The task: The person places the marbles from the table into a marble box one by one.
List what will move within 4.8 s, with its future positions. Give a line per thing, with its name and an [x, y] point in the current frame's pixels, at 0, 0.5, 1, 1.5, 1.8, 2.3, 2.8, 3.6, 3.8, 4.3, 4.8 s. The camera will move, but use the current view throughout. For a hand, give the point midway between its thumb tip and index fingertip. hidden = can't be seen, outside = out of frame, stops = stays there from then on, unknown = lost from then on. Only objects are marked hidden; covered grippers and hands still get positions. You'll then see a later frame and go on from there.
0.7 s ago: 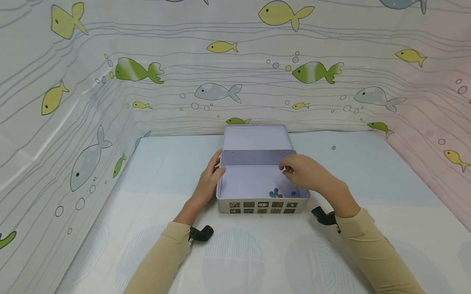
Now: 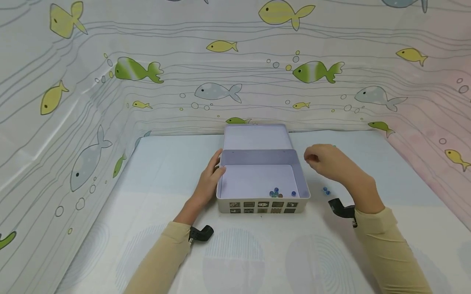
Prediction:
blue marble: [325, 189] [325, 189] hidden hidden hidden [315, 164] [303, 161] [278, 183] [279, 185] [259, 176] [259, 176]
right hand: [304, 162] [315, 176] [323, 186] [321, 185] [316, 181] [309, 169] [292, 166] [269, 186] [270, 188] [271, 186] [281, 174]

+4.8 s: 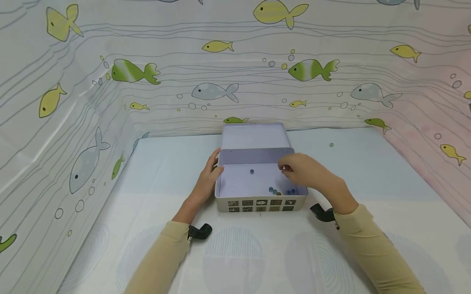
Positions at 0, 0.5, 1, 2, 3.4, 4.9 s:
blue marble: [325, 189] [325, 189] [325, 189] hidden [307, 163] [277, 180]
right hand: [278, 172] [293, 163] [308, 173] [323, 188] [302, 169] [270, 186]

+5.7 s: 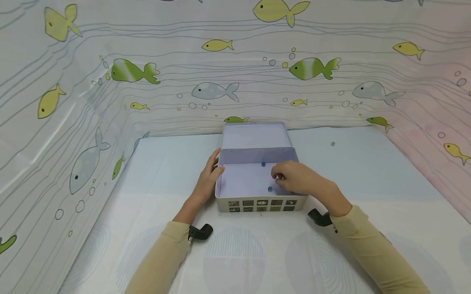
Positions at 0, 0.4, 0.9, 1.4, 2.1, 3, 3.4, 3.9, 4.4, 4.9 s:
right hand: [272, 182] [276, 172] [282, 161] [293, 150] [303, 149] [319, 145] [325, 144] [330, 144] [328, 147] [327, 151]

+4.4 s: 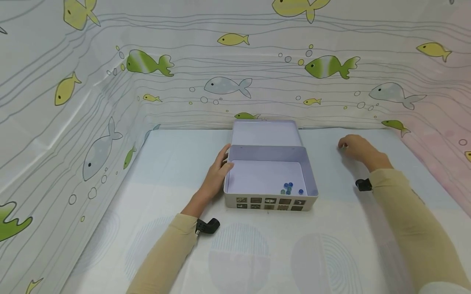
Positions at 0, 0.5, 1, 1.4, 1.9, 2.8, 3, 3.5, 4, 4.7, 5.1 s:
green glass marble: [344, 146] [344, 148] [341, 148] [336, 147] [329, 149] [325, 153] [322, 153] [308, 158] [292, 173] [292, 176] [271, 174]
right hand: [340, 149] [340, 152] [336, 151] [330, 150] [321, 151] [314, 155] [310, 155] [294, 163] [278, 179] [279, 183] [279, 183]

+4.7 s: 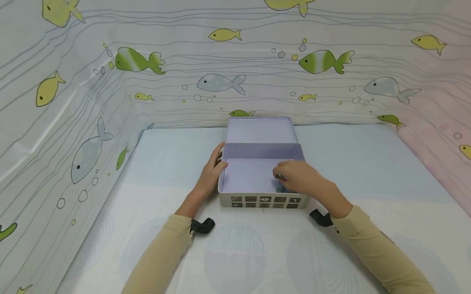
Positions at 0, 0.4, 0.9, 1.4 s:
green glass marble: [280, 177] [258, 176] stops

